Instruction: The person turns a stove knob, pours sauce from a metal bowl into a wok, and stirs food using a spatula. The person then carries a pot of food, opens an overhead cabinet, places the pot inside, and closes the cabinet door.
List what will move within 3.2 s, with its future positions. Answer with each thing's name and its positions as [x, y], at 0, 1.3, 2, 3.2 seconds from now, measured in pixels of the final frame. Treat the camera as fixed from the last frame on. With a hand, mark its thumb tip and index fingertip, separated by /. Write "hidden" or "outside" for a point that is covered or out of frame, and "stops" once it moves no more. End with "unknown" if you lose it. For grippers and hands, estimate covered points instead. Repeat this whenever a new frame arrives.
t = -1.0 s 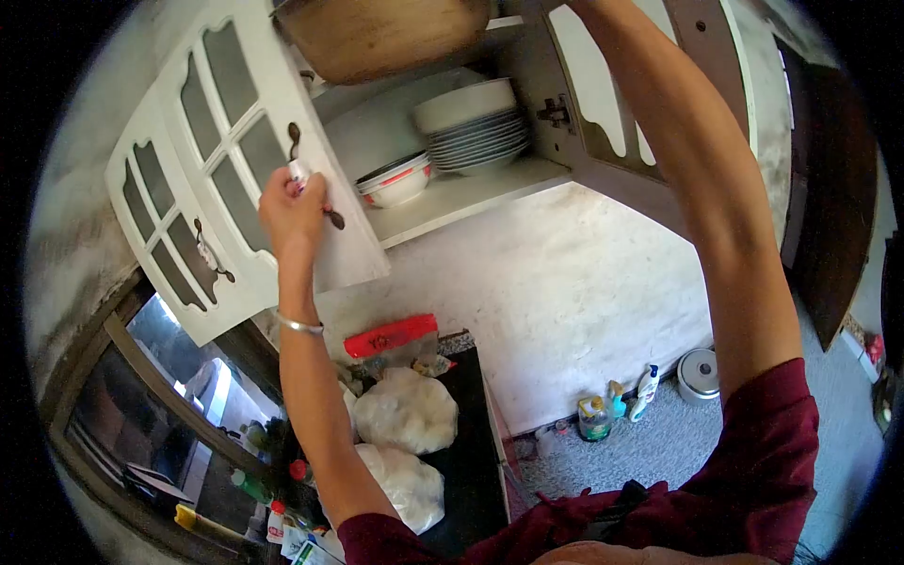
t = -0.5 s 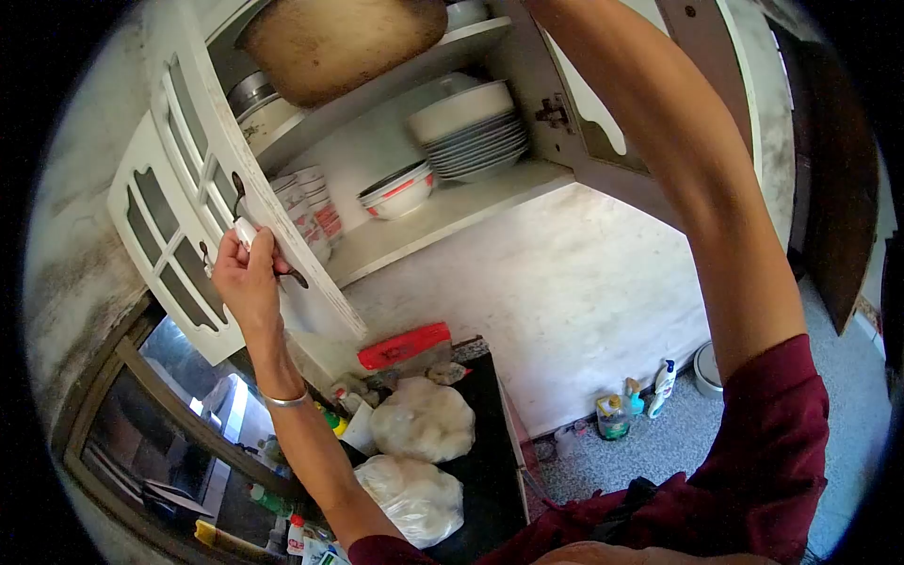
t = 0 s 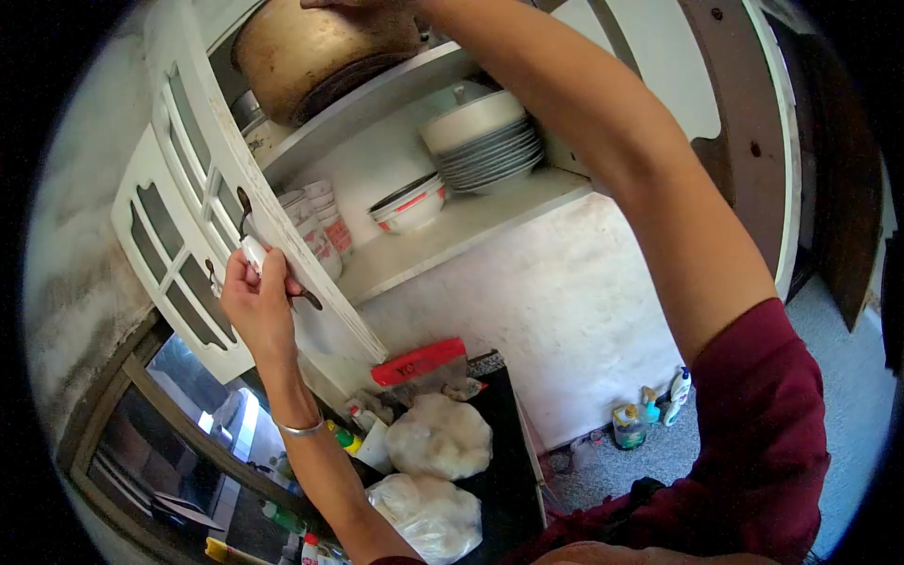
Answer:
brass-colored metal pot: [325, 56] [382, 38] hidden hidden
white cabinet door with glass panes: [243, 191] [277, 153] [301, 276] hidden
white cabinet door with glass panes: [681, 102] [681, 102] [604, 155] hidden
left hand: [275, 249]/[274, 250] [351, 198]/[342, 202] [383, 296]/[361, 290] outside
right hand: [306, 3]/outside [448, 206]/[445, 186] [693, 310]/[700, 242] outside

